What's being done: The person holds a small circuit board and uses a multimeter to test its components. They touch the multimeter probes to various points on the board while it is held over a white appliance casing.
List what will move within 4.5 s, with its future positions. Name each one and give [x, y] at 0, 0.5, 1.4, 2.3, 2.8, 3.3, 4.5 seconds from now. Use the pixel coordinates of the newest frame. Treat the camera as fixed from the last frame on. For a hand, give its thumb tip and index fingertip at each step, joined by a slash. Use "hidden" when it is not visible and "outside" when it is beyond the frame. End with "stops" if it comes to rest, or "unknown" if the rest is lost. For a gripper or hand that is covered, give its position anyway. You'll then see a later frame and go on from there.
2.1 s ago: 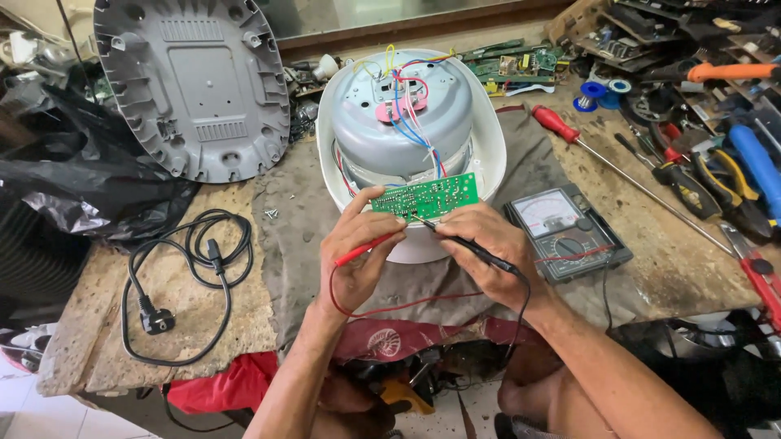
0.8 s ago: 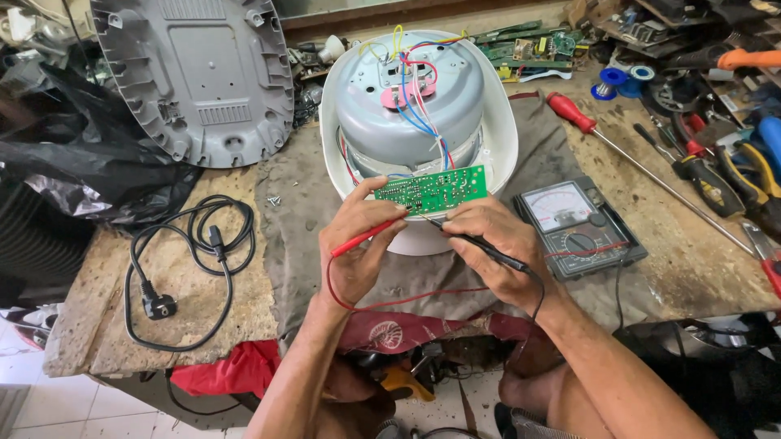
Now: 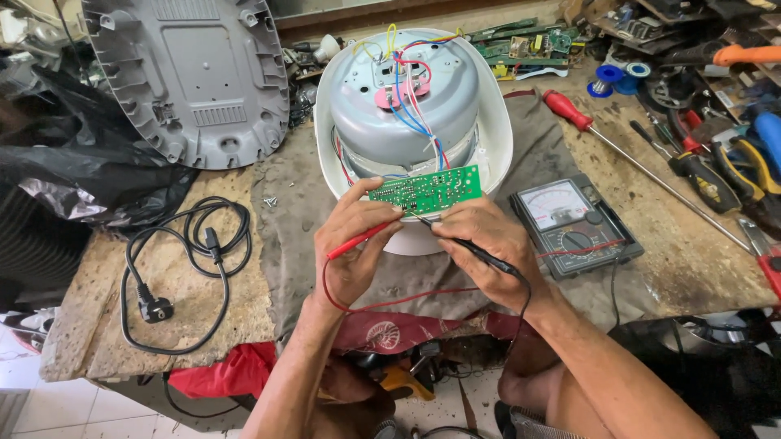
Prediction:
left hand: [402, 222]/[402, 216] [403, 222]/[403, 215] [401, 222]/[403, 216] [403, 227]/[405, 221] [384, 221]/[386, 215] stops

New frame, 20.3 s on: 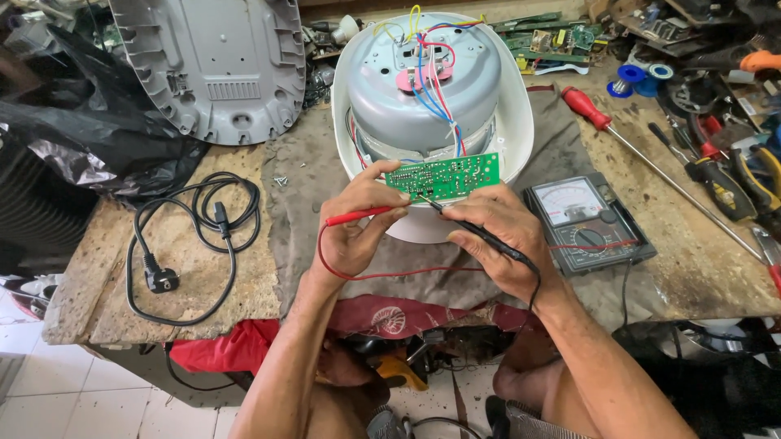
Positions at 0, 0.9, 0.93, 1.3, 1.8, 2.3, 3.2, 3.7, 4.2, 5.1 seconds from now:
black multimeter probe: [489, 238] [485, 238] [485, 238] [489, 240] [490, 241] [493, 240] [492, 240] [489, 240] [493, 242] [512, 239]
right hand: [450, 233]/[446, 212] [447, 233]/[440, 214] [447, 233]/[440, 214] [451, 234]/[443, 217] [452, 234]/[445, 217] [454, 234]/[448, 217] [452, 236]/[448, 218] [449, 235]/[443, 217] [453, 237]/[444, 220] [472, 229]/[465, 220]

